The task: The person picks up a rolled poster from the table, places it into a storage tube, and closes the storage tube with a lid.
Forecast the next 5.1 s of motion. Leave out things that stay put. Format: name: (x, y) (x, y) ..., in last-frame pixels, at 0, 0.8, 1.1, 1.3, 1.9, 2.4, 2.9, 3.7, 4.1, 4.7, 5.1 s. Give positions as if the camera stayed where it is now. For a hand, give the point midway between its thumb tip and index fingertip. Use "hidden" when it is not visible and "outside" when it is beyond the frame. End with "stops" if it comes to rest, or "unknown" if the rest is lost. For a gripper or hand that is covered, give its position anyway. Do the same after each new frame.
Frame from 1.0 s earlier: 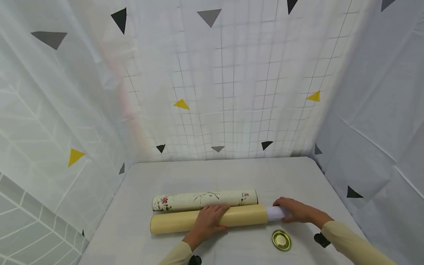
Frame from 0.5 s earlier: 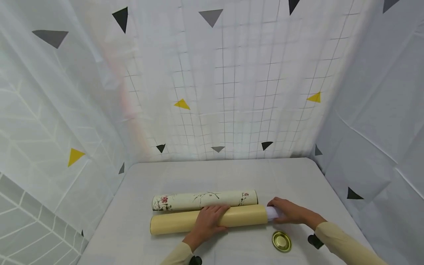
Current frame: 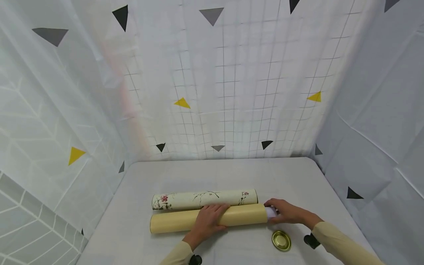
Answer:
gold metal lid: (282, 241) (282, 241) (282, 241) (282, 241) (282, 241) (282, 241) (282, 241) (281, 236) (280, 232) (277, 224) (273, 216)
right hand: (270, 215) (267, 215) (267, 216) (267, 215) (267, 214) (268, 218) (277, 233) (279, 230) (280, 233) (276, 225) (272, 213)

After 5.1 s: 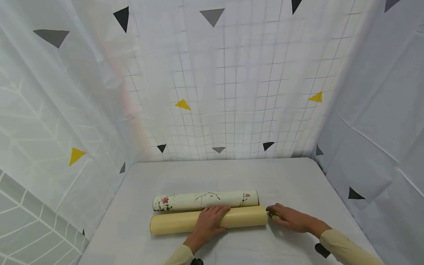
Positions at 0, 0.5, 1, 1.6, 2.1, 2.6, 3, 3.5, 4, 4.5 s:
right hand: (272, 215) (269, 205) (267, 201) (267, 202) (267, 201) (264, 202) (263, 202) (264, 203) (264, 206) (265, 206)

